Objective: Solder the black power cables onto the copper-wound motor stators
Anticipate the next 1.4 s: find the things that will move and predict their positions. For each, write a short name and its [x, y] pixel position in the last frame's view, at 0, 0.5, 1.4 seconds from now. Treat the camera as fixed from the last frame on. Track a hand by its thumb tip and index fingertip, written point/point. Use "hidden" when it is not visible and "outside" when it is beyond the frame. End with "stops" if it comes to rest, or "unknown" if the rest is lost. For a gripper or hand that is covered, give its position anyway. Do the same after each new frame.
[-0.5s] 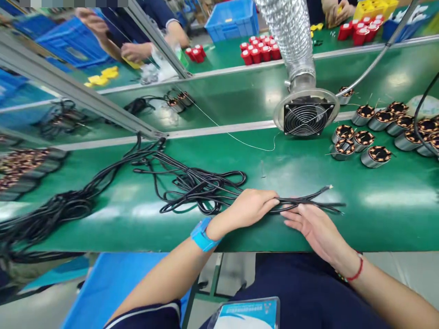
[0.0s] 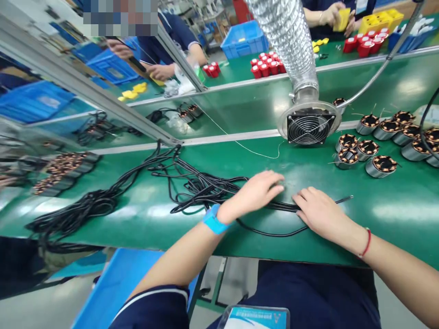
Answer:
small bunch of black power cables: [213, 190] [205, 197] [205, 197]
thin silver solder wire: [247, 149] [218, 146] [128, 181]
left hand: [281, 188]/[284, 182] [265, 145]/[268, 149] [172, 210]/[183, 198]

